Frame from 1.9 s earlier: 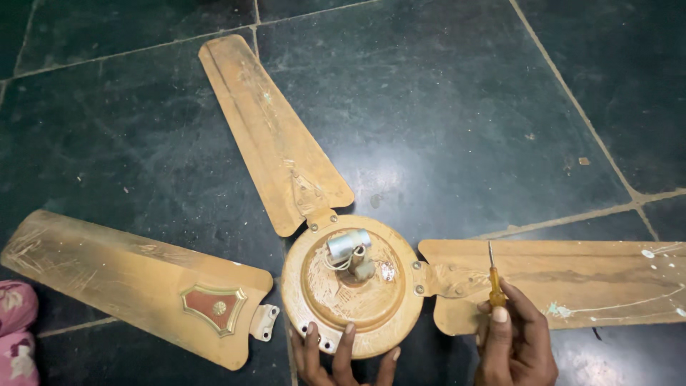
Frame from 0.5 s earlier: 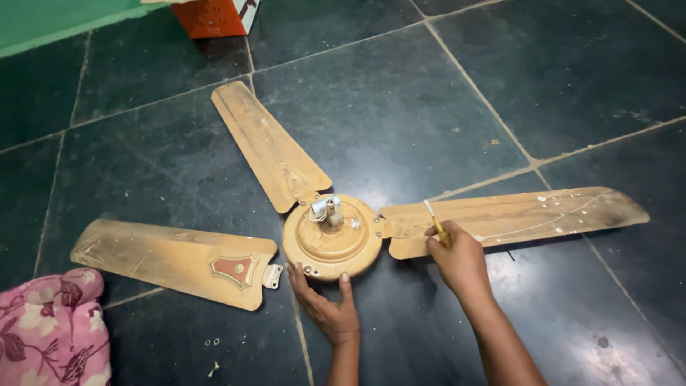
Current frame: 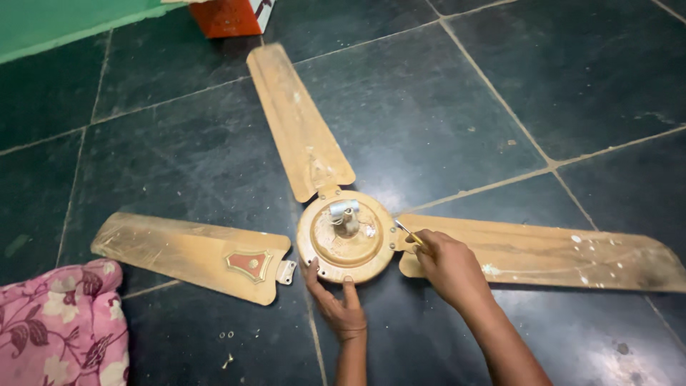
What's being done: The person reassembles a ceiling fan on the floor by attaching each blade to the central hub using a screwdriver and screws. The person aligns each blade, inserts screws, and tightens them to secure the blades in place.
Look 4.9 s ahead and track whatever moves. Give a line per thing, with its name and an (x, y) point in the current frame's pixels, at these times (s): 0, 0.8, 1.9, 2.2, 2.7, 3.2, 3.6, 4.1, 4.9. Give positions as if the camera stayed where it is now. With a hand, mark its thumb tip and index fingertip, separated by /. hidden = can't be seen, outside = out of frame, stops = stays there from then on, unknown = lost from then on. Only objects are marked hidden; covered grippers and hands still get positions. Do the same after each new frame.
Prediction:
yellow-handled screwdriver: (415, 238) (426, 230) (396, 233) (385, 239) (382, 237) (378, 240) (352, 267) (313, 264) (298, 273)
left hand: (348, 277)/(313, 259) (340, 280)/(298, 261) (343, 279)/(301, 259) (343, 278)/(300, 259) (341, 276)/(298, 257) (342, 277)/(299, 258) (347, 277)/(302, 261) (328, 281)/(296, 266) (242, 335)/(220, 330)
right hand: (418, 250)/(417, 237) (424, 240)/(430, 219) (390, 239)/(391, 223) (381, 250)/(381, 231) (381, 249)/(377, 231) (374, 250)/(373, 230) (344, 273)/(351, 253) (319, 273)/(317, 258) (304, 283)/(299, 268)

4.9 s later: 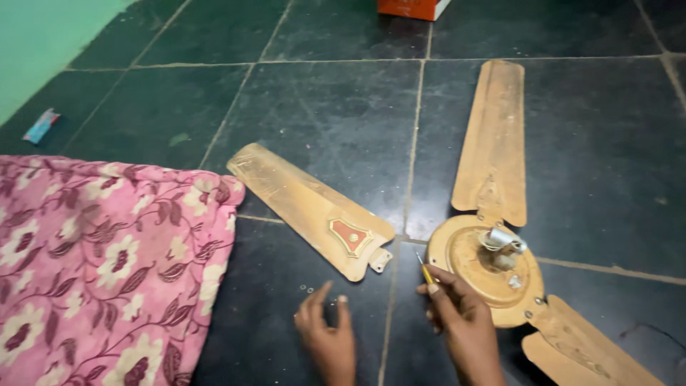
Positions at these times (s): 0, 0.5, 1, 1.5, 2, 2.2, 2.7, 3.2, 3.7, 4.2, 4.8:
yellow-handled screwdriver: (428, 276) (416, 285) (408, 289) (425, 294) (443, 319) (440, 307) (444, 314) (442, 315) (438, 319) (442, 318) (446, 317)
small metal screw: (306, 308) (306, 309) (370, 292) (369, 291) (399, 302) (412, 301) hidden hidden hidden (411, 310) (415, 305)
small metal screw: (301, 312) (301, 314) (364, 296) (364, 294) hidden hidden hidden (372, 302) stops
small metal washer: (302, 287) (302, 287) (302, 287) (302, 287) (302, 287) (302, 287) (302, 287) (304, 292) (351, 298) (401, 305) (412, 303)
left hand: (344, 303)/(328, 289) (308, 311)/(303, 306) (368, 294)/(364, 286) (363, 293)/(359, 284) (392, 303)/(395, 296) (405, 305)/(407, 296) (374, 299)/(367, 286) (302, 293)/(299, 286) (328, 296)/(323, 293) (398, 311)/(397, 302) (408, 306)/(407, 295)
right hand: (434, 290)/(429, 271) (422, 298)/(418, 281) (408, 302)/(409, 284) (424, 313)/(428, 295) (424, 316)/(419, 315) (425, 305)/(416, 321) (423, 310)/(419, 312) (420, 317)/(417, 320) (417, 320)/(414, 318) (418, 319)/(416, 313) (422, 314)/(420, 305)

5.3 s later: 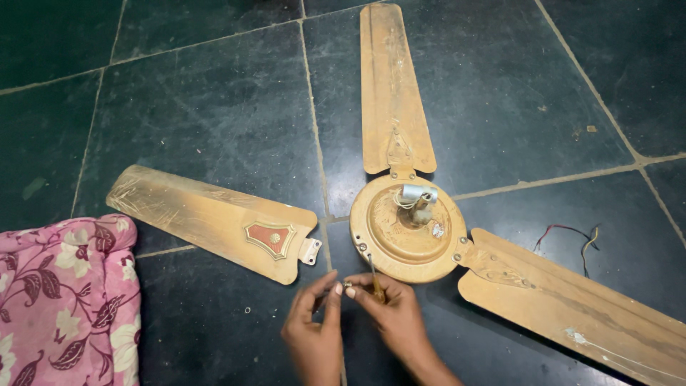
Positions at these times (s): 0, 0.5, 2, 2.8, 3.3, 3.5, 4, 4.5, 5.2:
yellow-handled screwdriver: (376, 285) (377, 286) (384, 281) (388, 277) (387, 278) (389, 275) (438, 250) (437, 252) (426, 253)
tan fan blade with red emblem: (213, 220) (213, 220) (213, 220) (213, 220) (199, 219) (150, 241) (211, 278) (191, 309) (194, 311)
small metal screw: (348, 285) (347, 286) (350, 285) (352, 285) (350, 287) (352, 283) (395, 250) (397, 248) (386, 250)
left hand: (335, 288)/(331, 274) (340, 291)/(333, 280) (345, 296)/(339, 278) (262, 274)/(245, 274) (249, 249)/(251, 244) (253, 264)/(251, 256) (295, 285)/(294, 275) (318, 289)/(310, 278) (297, 290)/(294, 284)
right hand: (355, 293)/(350, 282) (354, 294)/(348, 281) (358, 286)/(357, 284) (361, 285)/(359, 283) (359, 286)/(358, 286) (360, 284)/(357, 284) (406, 253)/(406, 250) (405, 250)/(404, 248) (395, 252)/(396, 250)

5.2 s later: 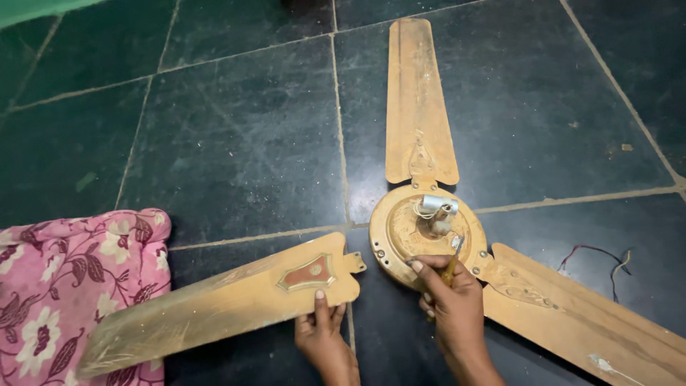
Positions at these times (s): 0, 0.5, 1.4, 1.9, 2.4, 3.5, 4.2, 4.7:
yellow-handled screwdriver: (450, 269) (388, 295) (376, 315) (428, 286) (467, 276) (460, 275) (449, 272) (459, 267)
tan fan blade with red emblem: (223, 305) (208, 314) (214, 311) (262, 287) (199, 314) (205, 312) (206, 330) (192, 329)
left hand: (319, 294)/(316, 288) (313, 307)/(292, 296) (252, 337)/(273, 310) (305, 322)/(293, 297) (301, 321)/(257, 304) (312, 317)/(266, 304) (316, 322)/(280, 313) (316, 317)/(287, 313)
right hand: (419, 266)/(419, 263) (374, 307)/(373, 281) (358, 322)/(354, 307) (397, 294)/(393, 281) (429, 274)/(425, 259) (425, 273)/(421, 259) (420, 271)/(417, 260) (428, 265)/(431, 251)

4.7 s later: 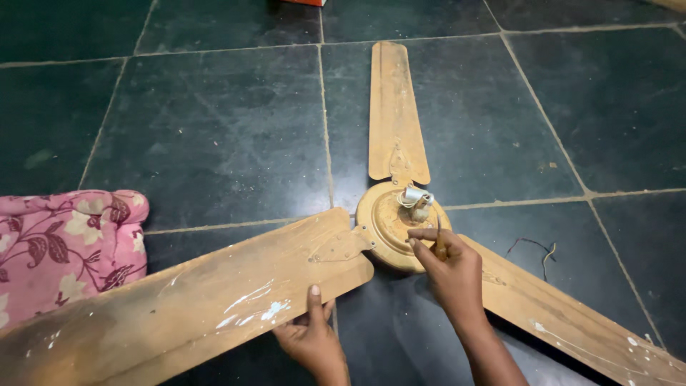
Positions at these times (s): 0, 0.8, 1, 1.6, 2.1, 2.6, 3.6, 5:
yellow-handled screwdriver: (439, 242) (366, 227) (368, 226) (367, 225) (362, 229) (366, 221) (392, 219) (384, 216)
tan fan blade with red emblem: (195, 303) (188, 315) (182, 321) (181, 320) (180, 320) (180, 319) (190, 312) (199, 310)
small metal screw: (408, 240) hidden hidden hidden hidden hidden (354, 223) (356, 227)
right hand: (415, 241)/(416, 231) (364, 234)/(363, 217) (359, 227)/(363, 217) (360, 227)/(361, 217) (357, 232)/(356, 220) (355, 227)/(366, 221) (395, 221)/(402, 210) (395, 211)/(400, 197)

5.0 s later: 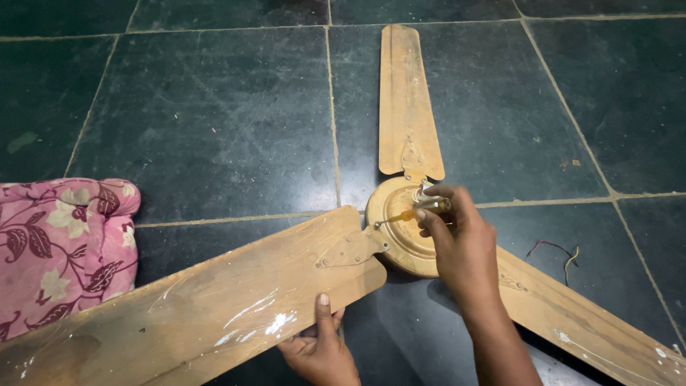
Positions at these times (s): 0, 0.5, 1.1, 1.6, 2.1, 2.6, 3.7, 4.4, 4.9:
yellow-handled screwdriver: (408, 214) (400, 210) (404, 214) (401, 213) (397, 212) (407, 214) (390, 229) (389, 229) (384, 229)
right hand: (422, 210)/(427, 194) (415, 213)/(412, 173) (405, 210)/(413, 188) (407, 212)/(415, 195) (410, 218)/(396, 192) (420, 208)/(425, 188) (383, 236)/(380, 219) (381, 235)/(378, 220) (378, 233)/(378, 221)

